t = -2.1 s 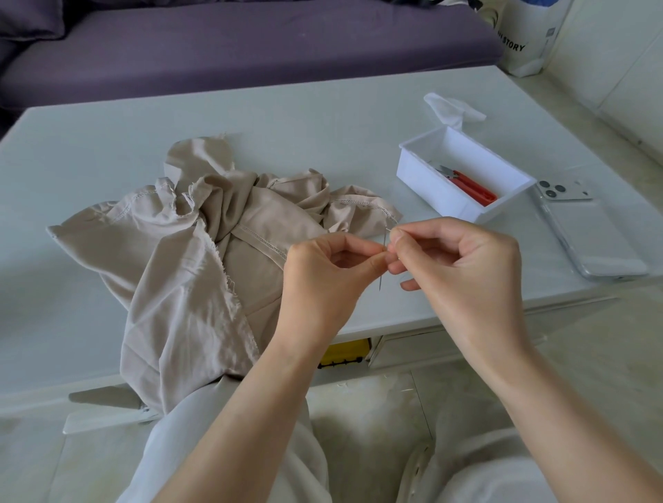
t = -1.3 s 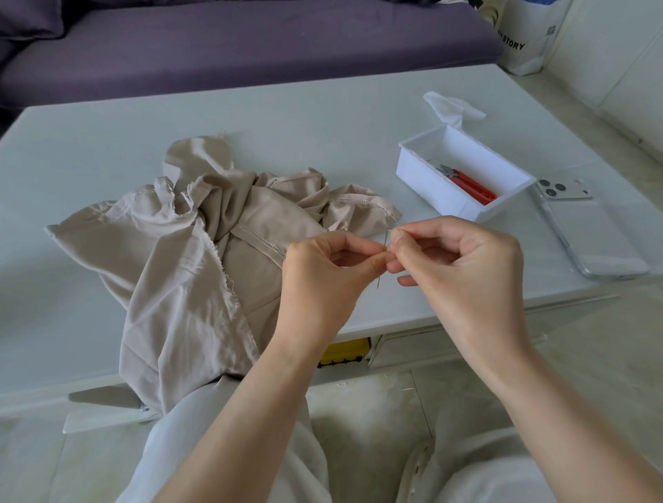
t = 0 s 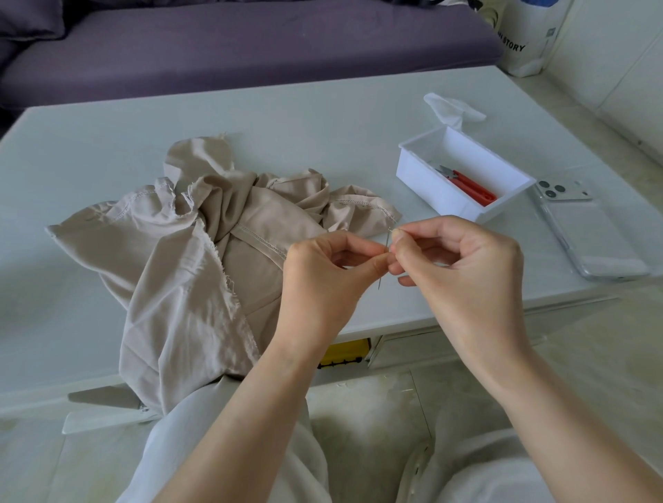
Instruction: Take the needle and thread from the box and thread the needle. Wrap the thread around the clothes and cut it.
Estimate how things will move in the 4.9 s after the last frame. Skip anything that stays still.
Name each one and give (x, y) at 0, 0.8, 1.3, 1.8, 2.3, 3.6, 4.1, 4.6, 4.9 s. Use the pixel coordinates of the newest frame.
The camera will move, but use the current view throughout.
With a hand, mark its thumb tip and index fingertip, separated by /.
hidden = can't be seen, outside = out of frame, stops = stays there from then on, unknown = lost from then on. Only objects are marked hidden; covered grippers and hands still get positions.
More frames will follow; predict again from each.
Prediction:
sewing needle: (383, 259) (386, 249) (384, 253) (382, 260) (388, 269) (443, 263) hidden hidden hidden
length of white thread: hidden hidden hidden hidden hidden (368, 224) (295, 220) (225, 217) (239, 225)
left hand: (400, 253)/(392, 257) (396, 250)/(391, 258) (357, 266)/(366, 265) (357, 268)/(365, 269) (361, 278)/(372, 279) (319, 228)/(321, 233) (245, 216)/(240, 220) (143, 227)/(138, 231) (153, 233)/(144, 235)
right hand: (395, 237)/(393, 236) (393, 238)/(386, 236) (394, 243)/(388, 249) (395, 247)/(388, 253) (406, 232)/(398, 242) (461, 229)/(443, 237) (435, 222)/(418, 229) (409, 222)/(401, 222) (402, 209)/(393, 210)

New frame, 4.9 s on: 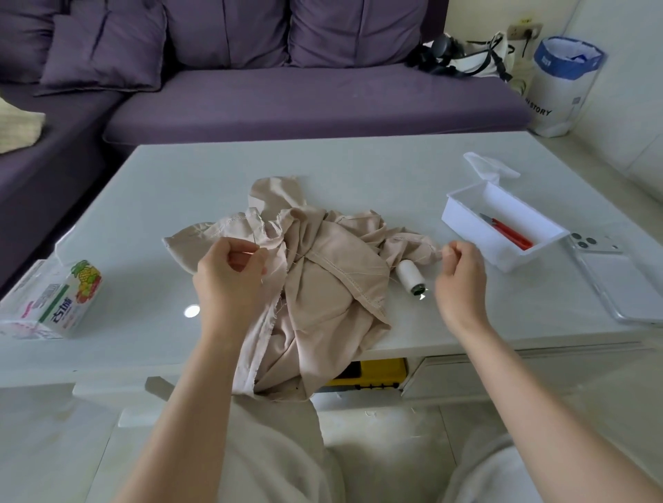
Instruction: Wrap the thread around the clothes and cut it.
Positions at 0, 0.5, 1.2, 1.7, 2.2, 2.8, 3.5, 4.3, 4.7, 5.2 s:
sewing needle: hidden hidden hidden hidden hidden (408, 257) (386, 263) hidden hidden hidden
length of white thread: (321, 249) (314, 253) (306, 257) (317, 257) (327, 272) (374, 250) (358, 260) (332, 235) (349, 242) (306, 239)
left hand: (261, 250)/(257, 250) (254, 239)/(258, 237) (203, 273)/(208, 268) (206, 257)/(212, 255) (262, 280)/(268, 275) (345, 238)/(349, 235) (332, 247)/(336, 249) (271, 234)/(279, 222) (321, 231)/(319, 241) (248, 236)/(257, 242)
right hand: (452, 247)/(443, 247) (393, 265)/(386, 278) (414, 249)/(404, 254) (436, 249)/(426, 248) (399, 252)/(391, 262) (422, 245)/(408, 249) (395, 245)/(389, 252) (388, 232)/(380, 240) (386, 230)/(379, 237) (375, 230)/(366, 236)

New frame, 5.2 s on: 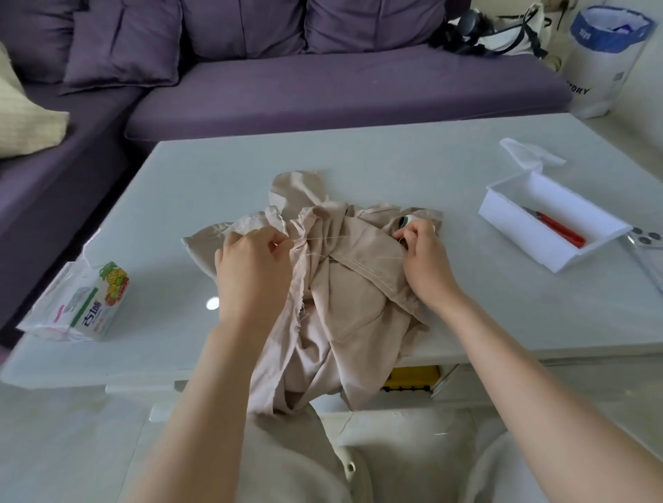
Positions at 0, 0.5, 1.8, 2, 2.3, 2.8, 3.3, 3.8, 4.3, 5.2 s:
length of white thread: (337, 238) (349, 235) (316, 282) (259, 295) (174, 284) (196, 253) hidden hidden hidden (286, 245)
left hand: (277, 236)/(286, 242) (288, 240)/(301, 224) (262, 275)/(273, 285) (184, 280)/(202, 287) (57, 290)/(77, 301) (78, 263)/(88, 274) (318, 228)/(322, 232) (327, 251)/(324, 267) (324, 235)/(327, 251) (239, 231)/(248, 253)
right hand: (410, 227)/(399, 234) (415, 221)/(404, 227) (380, 230)/(391, 245) (331, 242)/(327, 266) (287, 261)/(269, 279) (309, 220)/(294, 231) (440, 200)/(428, 196) (448, 214)/(444, 202) (341, 229)/(323, 196) (325, 233)/(318, 215)

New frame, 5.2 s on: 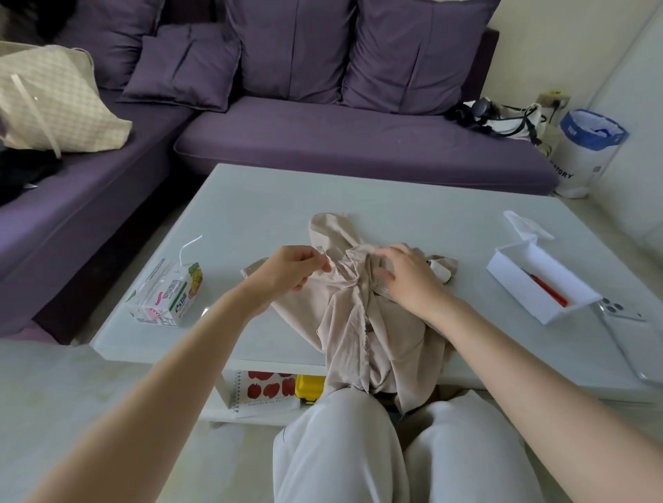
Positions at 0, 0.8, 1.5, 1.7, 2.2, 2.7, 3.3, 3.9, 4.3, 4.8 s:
spool of white thread: (439, 271) (439, 271) (437, 269) (434, 269) (453, 273) (514, 296) (528, 310) (537, 294) (509, 313) (510, 309)
red thread snips: (547, 289) (547, 289) (547, 289) (547, 289) (547, 289) (547, 289) (547, 289) (547, 289) (547, 289) (536, 278)
length of white thread: (350, 272) (303, 278) (303, 306) (303, 313) (295, 307) (298, 305) (298, 309) (339, 316) stops
left hand: (322, 256)/(328, 273) (248, 266)/(251, 275) (400, 266)/(392, 262) (402, 273)/(396, 272) (383, 265)/(382, 268) (374, 258)/(378, 266) (377, 270)/(381, 263) (483, 284)/(500, 300) (463, 283)/(466, 290) (467, 275)/(463, 282)
right hand: (378, 266)/(371, 252) (347, 280)/(344, 292) (442, 279)/(439, 265) (437, 276)/(429, 262) (453, 262)/(452, 257) (498, 272)/(499, 282) (514, 294)/(513, 303) (520, 286)/(517, 289) (493, 318)/(499, 306) (545, 277)/(545, 278)

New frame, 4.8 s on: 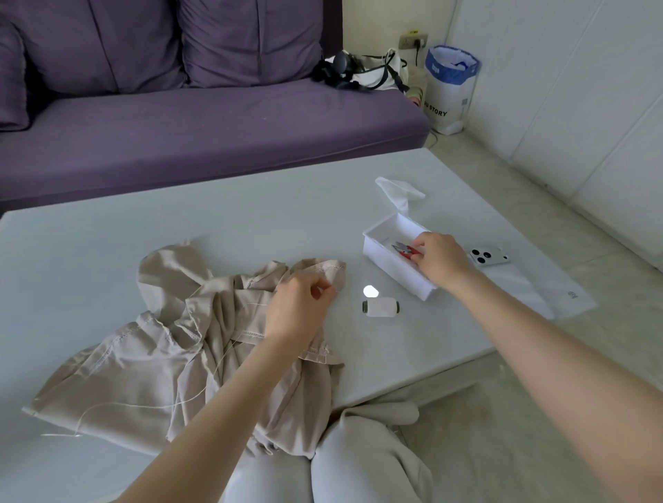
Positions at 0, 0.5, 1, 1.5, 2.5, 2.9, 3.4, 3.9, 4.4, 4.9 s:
spool of white thread: (380, 307) (380, 307) (380, 307) (380, 307) (380, 307) (380, 307) (373, 299) (358, 284) stops
red thread snips: (409, 252) (407, 251) (376, 271) (378, 338) (408, 313) (410, 319) (435, 344) hidden hidden hidden
left hand: (329, 283)/(327, 292) (334, 280)/(334, 288) (322, 291)/(323, 296) (323, 301)/(323, 304) (320, 302)/(321, 309) (319, 302)/(320, 309) (313, 308)/(317, 312) (307, 307)/(312, 311) (302, 308)/(309, 313) (301, 311)/(307, 317)
right hand: (416, 249)/(418, 248) (418, 255)/(423, 259) (379, 276)/(367, 279) (379, 323)/(359, 343) (415, 313)/(403, 322) (416, 319)/(417, 315) (369, 310)/(367, 312) (369, 310)/(361, 278) (349, 292)/(340, 287) (345, 289)/(341, 295)

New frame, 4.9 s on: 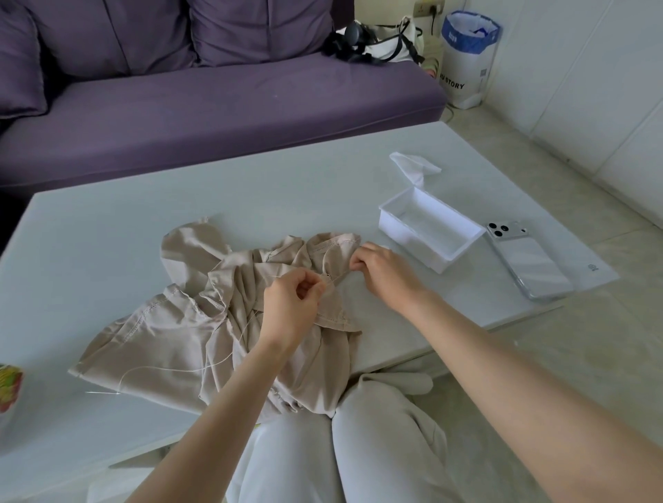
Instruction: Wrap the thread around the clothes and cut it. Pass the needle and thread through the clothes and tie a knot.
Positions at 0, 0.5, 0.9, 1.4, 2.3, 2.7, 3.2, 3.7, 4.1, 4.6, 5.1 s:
red thread snips: hidden (424, 292) (399, 308) (365, 304) (368, 304) (368, 302) (391, 301) (411, 302) (411, 302) (411, 302) hidden
length of white thread: (197, 370) (198, 371) (197, 371) (198, 371) (197, 371) (196, 371) (196, 372) (193, 374) (176, 373) (166, 372) (170, 382)
left hand: (319, 282)/(325, 286) (323, 286)/(328, 290) (316, 283)/(321, 287) (316, 286)/(321, 291) (313, 291)/(318, 297) (308, 287)/(314, 292) (312, 270)/(317, 275) (315, 294)/(320, 299) (289, 268)/(292, 273) (280, 254)/(282, 262) (280, 261)/(284, 267)
right hand: (361, 262)/(356, 268) (413, 291)/(431, 286) (387, 284)/(383, 302) (355, 277)/(342, 297) (358, 276)/(344, 294) (362, 276)/(349, 294) (383, 290)/(382, 287) (331, 285)/(325, 288) (349, 261)/(345, 258) (333, 274)/(326, 278) (327, 272)/(326, 273)

